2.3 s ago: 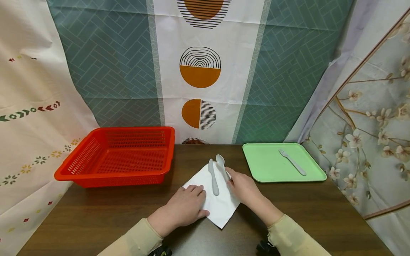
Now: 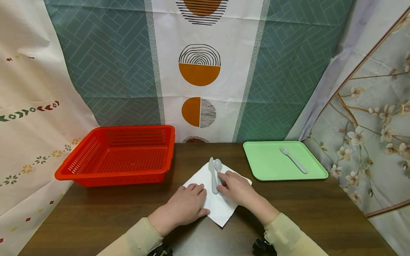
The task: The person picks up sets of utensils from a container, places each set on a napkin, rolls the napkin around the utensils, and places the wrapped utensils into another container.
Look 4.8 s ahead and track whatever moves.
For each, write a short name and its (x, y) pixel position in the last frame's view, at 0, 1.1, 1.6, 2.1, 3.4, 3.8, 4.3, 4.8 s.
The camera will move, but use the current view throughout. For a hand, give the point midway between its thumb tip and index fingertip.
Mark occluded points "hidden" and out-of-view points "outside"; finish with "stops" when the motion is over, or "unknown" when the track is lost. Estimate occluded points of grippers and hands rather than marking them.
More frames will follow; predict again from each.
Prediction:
right hand: (216, 182) (216, 182) (216, 180) (221, 176) (241, 168) (248, 166) (253, 164) (259, 162)

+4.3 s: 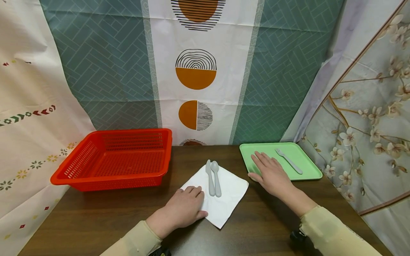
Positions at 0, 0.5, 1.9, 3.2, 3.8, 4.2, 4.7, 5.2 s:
right hand: (250, 166) (255, 164) (270, 161) (285, 163) (288, 164) (289, 165) stops

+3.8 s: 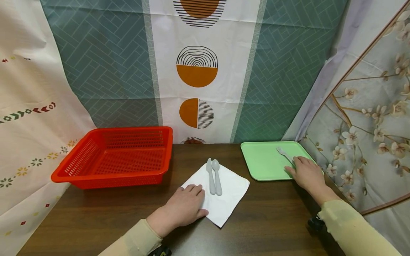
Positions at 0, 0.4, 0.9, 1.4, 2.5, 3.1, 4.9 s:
gray plastic fork: (290, 159) (290, 159) (290, 159) (290, 160) (289, 160) (289, 161) (277, 155)
right hand: (289, 163) (290, 164) (291, 165) (292, 165) (296, 164) (295, 164) (279, 160)

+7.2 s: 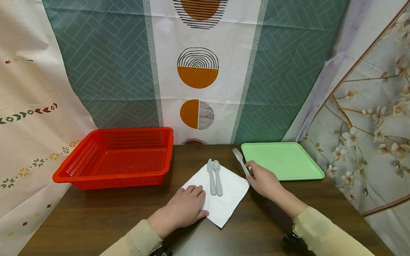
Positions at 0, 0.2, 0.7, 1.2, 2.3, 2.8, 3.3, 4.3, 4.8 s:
gray plastic fork: (243, 164) (240, 166) (234, 168) (228, 172) (225, 177) stops
right hand: (245, 172) (243, 173) (235, 180) (228, 184) (221, 183) (220, 184) (221, 183) (227, 186) (228, 196)

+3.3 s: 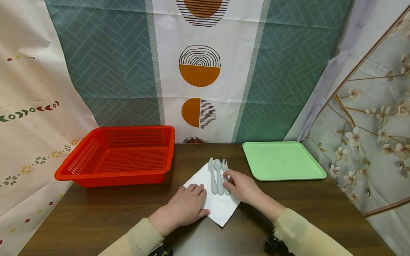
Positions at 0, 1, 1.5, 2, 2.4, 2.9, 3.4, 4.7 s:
right hand: (222, 182) (228, 185) (229, 195) (228, 209) (231, 212) (233, 211) stops

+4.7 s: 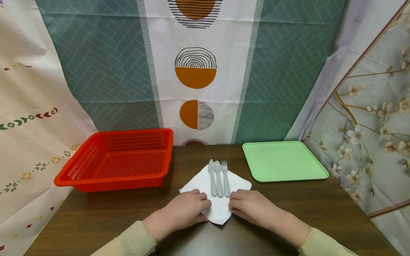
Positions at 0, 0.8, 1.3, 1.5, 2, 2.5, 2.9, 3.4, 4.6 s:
left hand: (203, 215) (205, 213) (205, 209) (205, 205) (204, 201) (202, 196) (200, 193) (198, 189) (197, 189)
right hand: (230, 211) (231, 208) (230, 206) (230, 205) (232, 205) (233, 197) (233, 191) stops

